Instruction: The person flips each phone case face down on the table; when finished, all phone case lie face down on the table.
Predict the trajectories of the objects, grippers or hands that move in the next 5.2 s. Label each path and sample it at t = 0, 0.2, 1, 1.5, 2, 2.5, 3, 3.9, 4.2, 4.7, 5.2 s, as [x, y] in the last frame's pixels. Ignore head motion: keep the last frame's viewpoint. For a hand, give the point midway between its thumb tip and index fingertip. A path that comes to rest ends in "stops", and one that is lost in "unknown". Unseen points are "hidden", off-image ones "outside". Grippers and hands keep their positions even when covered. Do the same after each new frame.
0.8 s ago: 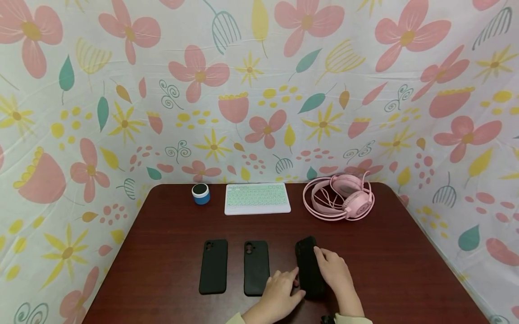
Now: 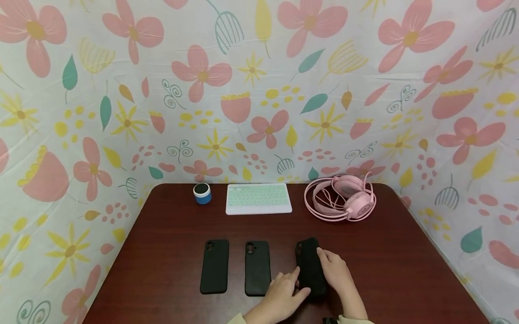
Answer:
right hand: [326, 250] [326, 250] [326, 252] [324, 254] [324, 255] [323, 259] [321, 260] stops

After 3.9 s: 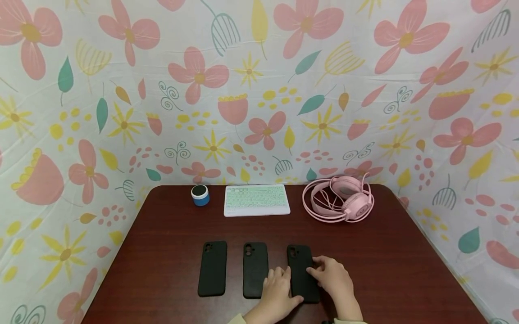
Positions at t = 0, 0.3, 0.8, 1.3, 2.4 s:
left hand: [306, 283] [305, 282] [304, 279] [304, 277] [257, 236]
right hand: [318, 265] [318, 266] [317, 267] [318, 264] [289, 234]

